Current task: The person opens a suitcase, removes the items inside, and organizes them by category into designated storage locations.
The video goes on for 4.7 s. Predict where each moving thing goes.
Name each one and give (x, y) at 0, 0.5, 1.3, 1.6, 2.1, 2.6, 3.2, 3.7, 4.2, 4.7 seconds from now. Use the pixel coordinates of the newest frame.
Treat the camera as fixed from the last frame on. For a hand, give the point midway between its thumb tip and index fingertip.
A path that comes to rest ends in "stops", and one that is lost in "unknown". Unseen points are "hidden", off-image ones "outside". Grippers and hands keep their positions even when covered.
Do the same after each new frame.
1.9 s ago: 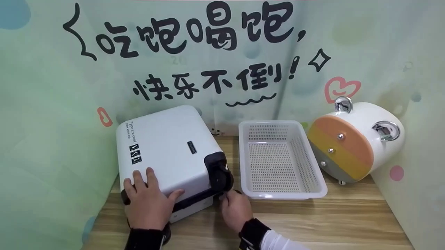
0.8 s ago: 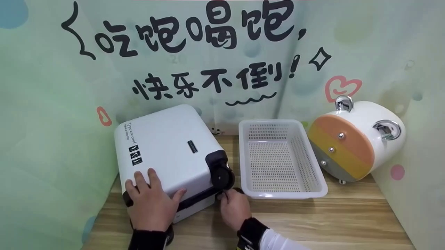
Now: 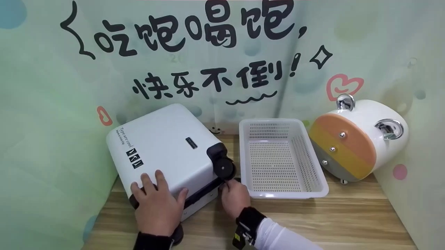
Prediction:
small white wheeled suitcase: (169, 160) (168, 161) (166, 161) (166, 162) (166, 163) (166, 162) (166, 161) (166, 161) (164, 159) (160, 160)
left hand: (169, 175) (153, 176) (155, 178) (155, 179) (160, 180) (154, 184) (165, 179) (176, 173) (164, 180) (167, 182)
right hand: (222, 180) (222, 177) (221, 176) (218, 180) (213, 188) (215, 185) (217, 178) (218, 177) (220, 176) (219, 180)

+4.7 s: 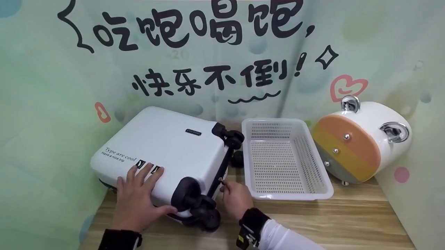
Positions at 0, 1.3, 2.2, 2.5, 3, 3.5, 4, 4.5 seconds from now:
small white wheeled suitcase: (161, 160) (158, 162) (157, 165) (158, 165) (158, 167) (160, 169) (160, 169) (161, 173)
left hand: (169, 182) (164, 176) (172, 173) (142, 179) (140, 183) (150, 189) (142, 188) (151, 192)
right hand: (221, 180) (220, 189) (228, 186) (228, 186) (224, 192) (226, 189) (226, 185) (227, 184)

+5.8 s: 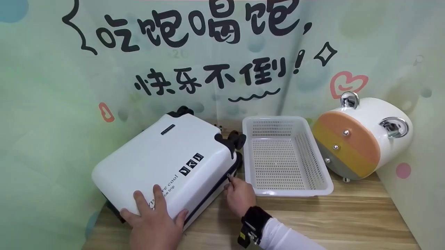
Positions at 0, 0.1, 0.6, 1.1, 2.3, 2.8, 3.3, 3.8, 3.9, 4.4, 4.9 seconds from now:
left hand: (170, 193) (170, 193) (171, 190) (173, 189) (179, 188) (179, 187) (179, 187) (177, 191) (176, 192) (177, 175) (224, 140)
right hand: (227, 174) (228, 175) (229, 174) (229, 175) (238, 173) (239, 173) (241, 173) (236, 172) (236, 170) (274, 156) (285, 157)

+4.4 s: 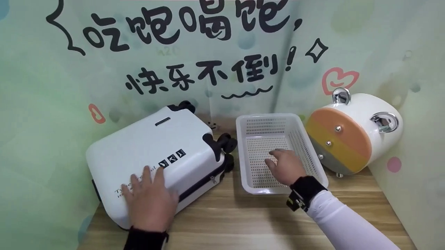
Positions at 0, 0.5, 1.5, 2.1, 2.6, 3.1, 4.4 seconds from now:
small white wheeled suitcase: (157, 164) (153, 165) (152, 157) (153, 158) (158, 152) stops
left hand: (168, 171) (217, 137) (200, 177) (183, 160) (161, 166) (158, 164) (217, 146)
right hand: (266, 152) (278, 154) unknown

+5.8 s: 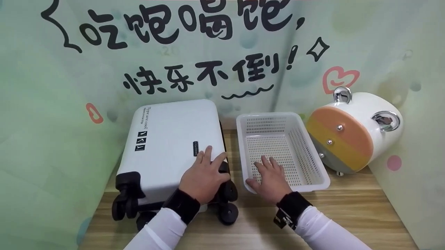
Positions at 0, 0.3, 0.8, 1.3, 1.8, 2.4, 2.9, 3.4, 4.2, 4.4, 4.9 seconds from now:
small white wheeled suitcase: (175, 154) (178, 154) (181, 154) (181, 154) (180, 154) (176, 149) (171, 150) (167, 151) (161, 149) (158, 149) (151, 149)
left hand: (221, 174) (223, 176) (226, 177) (226, 176) (224, 178) (209, 159) (180, 138) (143, 135) (109, 125) (104, 129) (84, 144)
right hand: (250, 166) (245, 169) (239, 172) (236, 177) (234, 180) (229, 185) stops

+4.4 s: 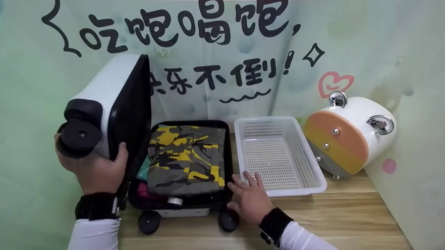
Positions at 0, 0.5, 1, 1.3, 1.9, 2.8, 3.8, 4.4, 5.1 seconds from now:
small white wheeled suitcase: (156, 151) (150, 151) (141, 152) (138, 152) (134, 151) (128, 152) stops
left hand: (103, 130) (83, 146) (64, 165) (66, 169) (73, 174) (97, 176) (150, 160) (159, 163) (163, 166)

